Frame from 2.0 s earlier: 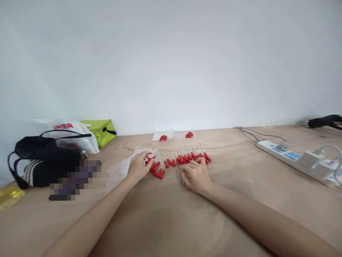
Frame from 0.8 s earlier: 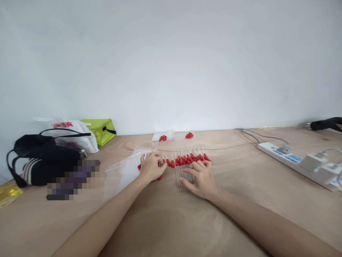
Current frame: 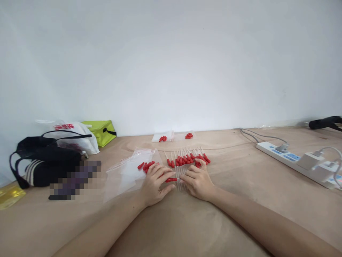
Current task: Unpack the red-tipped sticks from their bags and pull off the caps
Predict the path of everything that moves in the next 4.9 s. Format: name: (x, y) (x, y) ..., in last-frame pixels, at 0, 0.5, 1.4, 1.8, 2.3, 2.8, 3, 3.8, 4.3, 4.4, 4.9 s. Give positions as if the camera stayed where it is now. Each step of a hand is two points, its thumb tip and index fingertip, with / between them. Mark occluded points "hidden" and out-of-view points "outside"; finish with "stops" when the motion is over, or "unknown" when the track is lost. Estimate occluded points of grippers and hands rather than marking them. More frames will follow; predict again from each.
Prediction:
red rubber cap: (172, 180) (173, 184) (147, 158) (146, 163) hidden hidden hidden hidden hidden hidden hidden
clear glass stick: (181, 180) (180, 185) (176, 178) (174, 180) hidden hidden hidden hidden hidden hidden hidden
red rubber cap: (169, 163) (169, 163) (169, 163) (169, 163) (169, 163) (164, 153) (167, 166) (173, 185) (173, 187) (173, 188) (141, 159)
clear glass stick: (166, 156) (166, 156) (166, 156) (166, 156) (166, 156) (167, 146) (180, 163) (182, 185) (181, 187) (182, 187) (182, 169)
left hand: (173, 183)/(175, 177) (172, 183)/(172, 188) (147, 160)/(146, 156) (147, 160)/(146, 162) (163, 160)/(159, 164) (163, 156)/(161, 160) (164, 169)/(164, 170) (175, 184)/(174, 185) (173, 185)/(173, 188) (172, 185)/(172, 188) (140, 160)/(142, 157)
right hand: (182, 179)/(181, 180) (182, 183)/(182, 185) (176, 172)/(177, 177) (166, 190)/(174, 181) (172, 194)/(177, 178) (195, 175)/(193, 172) (192, 178)/(191, 162) (185, 183)/(185, 186) (187, 186)/(186, 188) (188, 186)/(187, 188) (185, 172)/(181, 172)

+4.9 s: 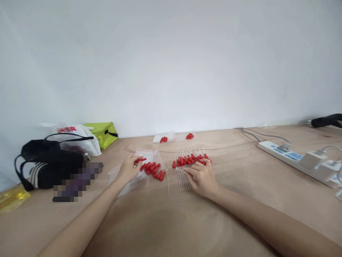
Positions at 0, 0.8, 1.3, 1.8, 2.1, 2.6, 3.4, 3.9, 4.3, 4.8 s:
clear glass stick: (183, 170) (172, 182) (172, 184) (172, 184) (172, 184) (172, 184) (172, 184) hidden hidden hidden
red rubber cap: (174, 164) (174, 164) (175, 163) (168, 179) (172, 179) (173, 186) (137, 158) (151, 156) hidden hidden
clear glass stick: (175, 156) (175, 156) (176, 156) (181, 176) (182, 178) (182, 184) (190, 171) (173, 177) (174, 183) hidden
left hand: (141, 161)/(144, 158) (156, 156)/(154, 158) (176, 163)/(171, 167) (166, 178)/(166, 179) (172, 181)/(172, 178) (176, 186)/(174, 185) (137, 159)/(140, 157) (155, 158)/(154, 156) (156, 153)/(154, 154) (182, 161)/(177, 162)
right hand: (186, 173)/(183, 173) (174, 180)/(178, 176) (205, 169)/(202, 168) (189, 177)/(186, 164) (184, 177)/(182, 176) (187, 183)/(188, 185) (197, 174)/(195, 176) (174, 177)/(174, 179) (166, 205)/(173, 186) (164, 193)/(173, 185)

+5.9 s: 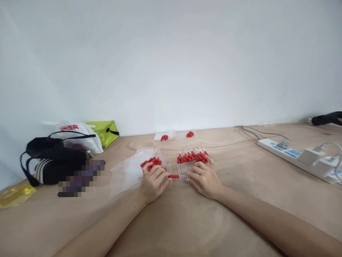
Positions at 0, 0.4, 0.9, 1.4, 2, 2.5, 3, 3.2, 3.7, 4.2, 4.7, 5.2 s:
red rubber cap: (174, 176) (174, 182) (173, 187) (150, 160) (156, 160) hidden hidden hidden hidden hidden hidden hidden
clear glass stick: (184, 176) (182, 182) (182, 185) (181, 170) (173, 175) (173, 179) (173, 179) hidden hidden hidden hidden hidden
red rubber cap: hidden hidden (179, 160) (179, 160) (179, 160) (177, 159) (170, 159) (170, 177) (174, 184) (165, 184) (136, 158) (140, 160)
clear glass stick: hidden hidden hidden (178, 152) (178, 152) (178, 151) (177, 151) (183, 174) (181, 183) (184, 183) (179, 169) (174, 175)
left hand: (170, 177)/(170, 177) (176, 182)/(176, 180) (168, 184)/(169, 186) (151, 162)/(154, 156) (163, 159)/(160, 162) (181, 158)/(177, 161) (168, 161)/(167, 164) (167, 177)/(166, 179) (176, 185)/(176, 182) (163, 183)/(163, 185) (136, 160)/(136, 156) (143, 159)/(142, 160)
right hand: (188, 178)/(185, 174) (188, 182)/(186, 182) (192, 183)/(191, 184) (186, 173)/(182, 172) (164, 185)/(174, 178) (192, 173)/(193, 173) (198, 172)/(195, 164) (191, 180)/(188, 166) (188, 183)/(186, 184) (195, 180)/(193, 182) (182, 168)/(179, 168) (176, 168)/(177, 155)

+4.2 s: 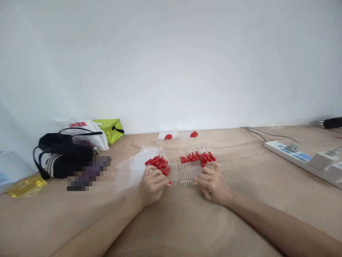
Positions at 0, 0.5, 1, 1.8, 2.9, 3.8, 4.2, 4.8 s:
red rubber cap: (169, 183) (140, 156) (144, 158) stops
clear glass stick: (188, 182) (183, 168) (177, 174) (178, 177) hidden hidden hidden hidden
red rubber cap: (182, 160) (182, 160) (182, 160) (182, 158) (194, 178) (192, 186) (207, 168) (218, 159)
clear glass stick: (180, 152) (180, 152) (180, 152) (180, 152) (185, 179) (185, 185) (172, 170) (183, 173)
left hand: (167, 181)/(167, 184) (140, 158)/(140, 154) (147, 157)/(146, 158) (148, 158)/(147, 158) (183, 180)/(183, 180) (180, 184)/(181, 187) (165, 174)/(169, 173) (182, 171)/(185, 172)
right hand: (199, 180)/(197, 182) (186, 167)/(183, 167) (179, 167)/(181, 155) (182, 160)/(186, 161) (195, 185)/(194, 176) (196, 190)/(196, 193) (210, 171)/(206, 170) (220, 161)/(223, 162)

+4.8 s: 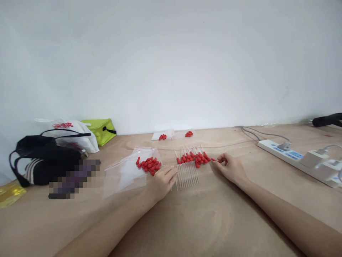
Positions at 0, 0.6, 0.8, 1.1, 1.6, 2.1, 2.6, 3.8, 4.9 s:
red rubber cap: hidden hidden hidden (205, 155) (202, 151) (191, 179) (193, 184) (213, 162) hidden
clear glass stick: hidden hidden hidden (201, 148) (196, 146) (183, 181) (180, 183) (175, 176) hidden
left hand: (175, 174)/(179, 174) (182, 194)/(182, 176) (179, 190)/(182, 176) (177, 189)/(181, 176) (172, 179)/(176, 166) (180, 183)/(181, 181) (168, 181)/(171, 186) (182, 187)/(182, 173) (175, 176)/(175, 159)
right hand: (215, 161)/(218, 162) (214, 160)/(215, 163) (208, 160)/(209, 158) (198, 156)/(202, 158) (203, 153)/(202, 154) (196, 181)/(190, 177) (198, 182)/(197, 184) (214, 160)/(216, 163) (207, 165)/(201, 160)

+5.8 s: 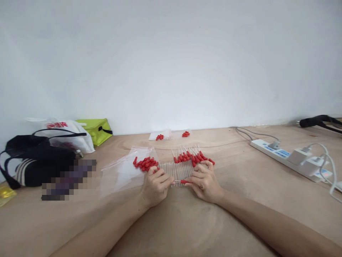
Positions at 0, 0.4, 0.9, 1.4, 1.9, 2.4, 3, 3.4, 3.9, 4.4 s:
red rubber cap: (185, 182) (199, 171) (211, 158) (212, 159) hidden hidden hidden hidden hidden hidden
clear glass stick: (177, 181) (167, 173) (160, 172) (161, 176) hidden hidden hidden hidden hidden hidden
red rubber cap: hidden hidden (193, 163) (193, 163) (194, 162) (195, 161) (191, 169) (186, 179) (198, 174) (213, 153)
clear glass stick: hidden hidden hidden hidden (191, 155) (192, 154) (178, 167) (177, 179) (165, 177) (159, 168)
left hand: (174, 180)/(174, 181) (163, 174)/(165, 176) (158, 171)/(163, 168) (168, 185)/(167, 176) (168, 187)/(169, 176) (165, 185)/(171, 176) (165, 172)/(170, 162) (173, 179)/(172, 180) (159, 179)/(161, 181) (155, 170)/(160, 163)
right hand: (187, 183)/(185, 183) (200, 172)/(197, 172) (212, 158)/(214, 159) (209, 158)/(212, 160) (195, 164)/(197, 168) (198, 162)/(200, 168) (197, 170)/(198, 173) (185, 185)/(184, 176) (199, 174)/(197, 175) (213, 155)/(215, 155)

